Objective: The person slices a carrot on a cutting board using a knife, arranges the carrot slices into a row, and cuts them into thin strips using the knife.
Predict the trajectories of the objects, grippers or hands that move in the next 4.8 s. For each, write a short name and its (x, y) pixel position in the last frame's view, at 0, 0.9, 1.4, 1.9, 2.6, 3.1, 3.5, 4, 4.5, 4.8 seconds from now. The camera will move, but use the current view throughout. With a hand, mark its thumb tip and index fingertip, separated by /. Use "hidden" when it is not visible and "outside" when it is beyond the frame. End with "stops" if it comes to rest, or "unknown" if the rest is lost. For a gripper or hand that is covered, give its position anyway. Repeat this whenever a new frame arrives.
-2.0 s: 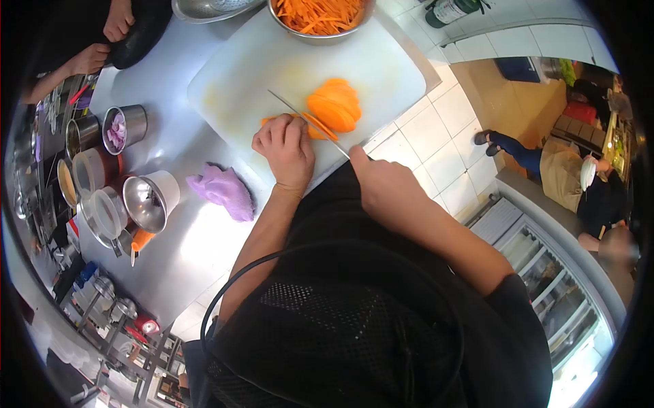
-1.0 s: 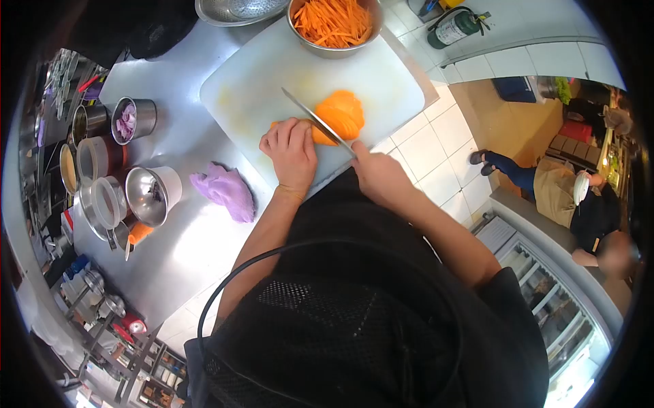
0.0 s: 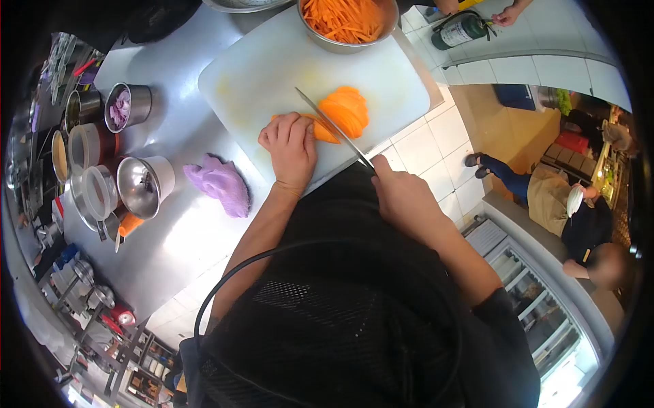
steel kitchen knife: (335, 130) (325, 119) (330, 139) (329, 115) (315, 117) (317, 125) (322, 136) (322, 128) (317, 131) (323, 118)
right hand: (383, 185)/(382, 171) (357, 156)/(362, 147) (385, 201)/(384, 187) (364, 152)/(363, 140) (360, 162)/(357, 148) (357, 170)/(357, 161) (376, 200)/(370, 179) (369, 182)/(367, 166) (360, 190)/(360, 178) (350, 155)/(355, 144)

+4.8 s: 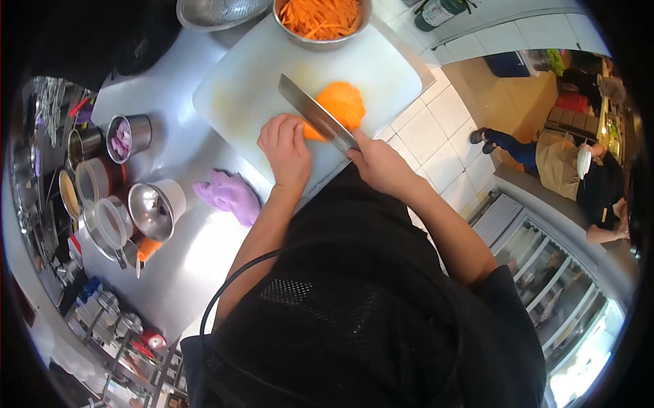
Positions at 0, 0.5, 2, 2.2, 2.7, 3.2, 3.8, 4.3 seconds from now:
steel kitchen knife: (318, 116) (320, 126) (314, 126) (318, 127) (315, 130) (317, 122) (305, 122) (306, 126)
right hand: (351, 148)/(354, 137) (374, 187)/(373, 170) (361, 181)/(360, 171) (348, 168)/(353, 158) (370, 194)/(367, 176) (358, 170)/(366, 162) (348, 178)/(347, 165) (365, 189)/(361, 169)

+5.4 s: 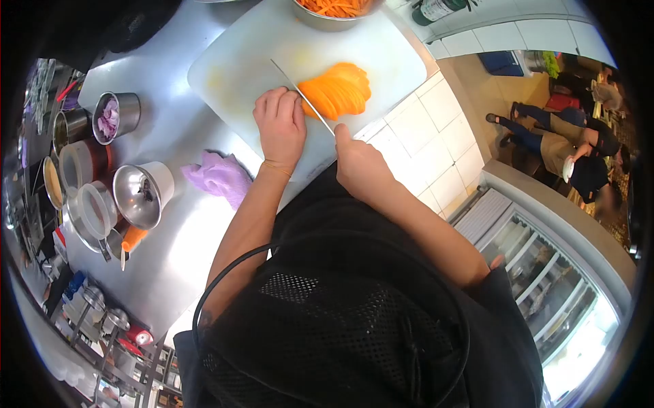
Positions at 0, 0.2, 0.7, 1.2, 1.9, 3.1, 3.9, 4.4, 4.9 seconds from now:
steel kitchen knife: (306, 100) (316, 99) (322, 109) (314, 95) (316, 99) (311, 104) (307, 102) (301, 95) (304, 95)
peeled carrot piece: (307, 108) (306, 106) (305, 107) (305, 105) (303, 105) (299, 106) (290, 100) (294, 103) (297, 102)
right hand: (348, 156)/(347, 143) (349, 137)/(353, 126) (383, 176)/(381, 162) (369, 151)/(366, 137) (363, 144)/(360, 128) (373, 164)/(368, 149) (363, 159)/(360, 144) (365, 154)/(359, 137) (350, 139)/(349, 128)

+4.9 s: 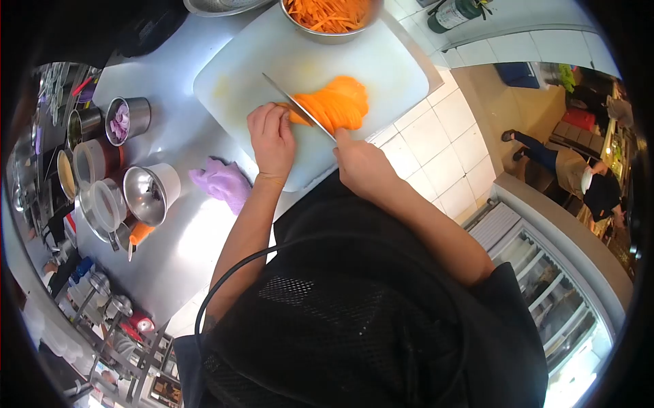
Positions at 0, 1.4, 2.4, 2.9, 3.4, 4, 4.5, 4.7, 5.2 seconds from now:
steel kitchen knife: (301, 109) (289, 111) (285, 119) (276, 107) (276, 106) (269, 99) (279, 114) (278, 115) (269, 99)
peeled carrot piece: (294, 116) (288, 118) (285, 116) (280, 116) (286, 116) (282, 117) stops
left hand: (287, 111)/(286, 107) (284, 114)/(283, 110) (278, 119)/(280, 113) (278, 120)/(280, 111) (280, 116)/(280, 111) (280, 116)/(280, 112) (275, 114)/(274, 111) stops
right hand: (346, 154)/(345, 142) (339, 164)/(338, 154) (344, 169)/(341, 155) (327, 157)/(325, 146) (332, 152)/(331, 140) (314, 137)/(312, 127) (338, 158)/(332, 143) (343, 163)/(335, 149) (311, 134)/(313, 125)

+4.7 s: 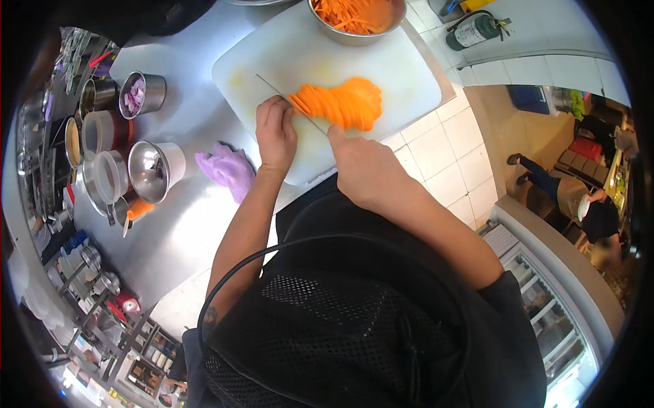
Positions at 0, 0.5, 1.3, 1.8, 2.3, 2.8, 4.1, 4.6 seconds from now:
steel kitchen knife: (293, 105) (285, 91) (279, 90) (281, 90) (296, 105) (280, 86) (288, 94) (281, 89)
right hand: (351, 159)/(344, 145) (322, 129)/(324, 121) (321, 134)/(321, 124) (319, 128)/(324, 120) (345, 153)/(343, 142) (309, 126)/(316, 120) (322, 136)/(329, 128) (315, 133)/(316, 122)

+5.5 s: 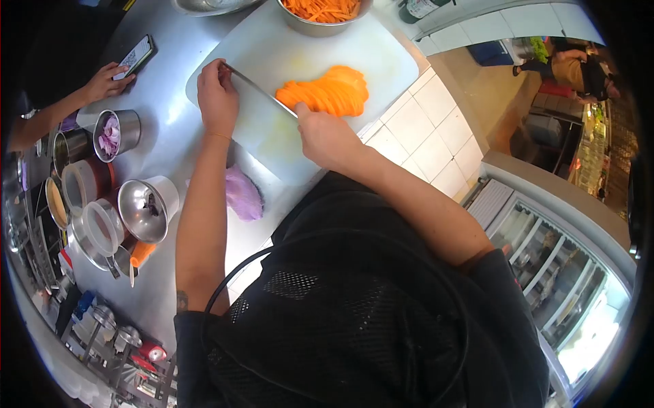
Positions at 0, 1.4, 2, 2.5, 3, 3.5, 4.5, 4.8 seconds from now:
steel kitchen knife: (265, 94) (374, 52) (396, 33) (405, 68) (378, 59) (291, 57) (308, 55) (308, 55)
left hand: (229, 70)/(227, 58) (364, 29)/(356, 21) (379, 52)/(363, 11) (288, 1)/(274, 7) (258, 11)/(261, 13) (273, 111)/(258, 106) (272, 103)/(270, 95) (281, 104)/(266, 90)
right hand: (306, 127)/(308, 119) (409, 67)/(400, 52) (454, 63)/(446, 41) (451, 105)/(448, 85) (429, 85)/(423, 68) (353, 62)/(337, 50) (362, 94)/(348, 64) (356, 110)/(341, 76)

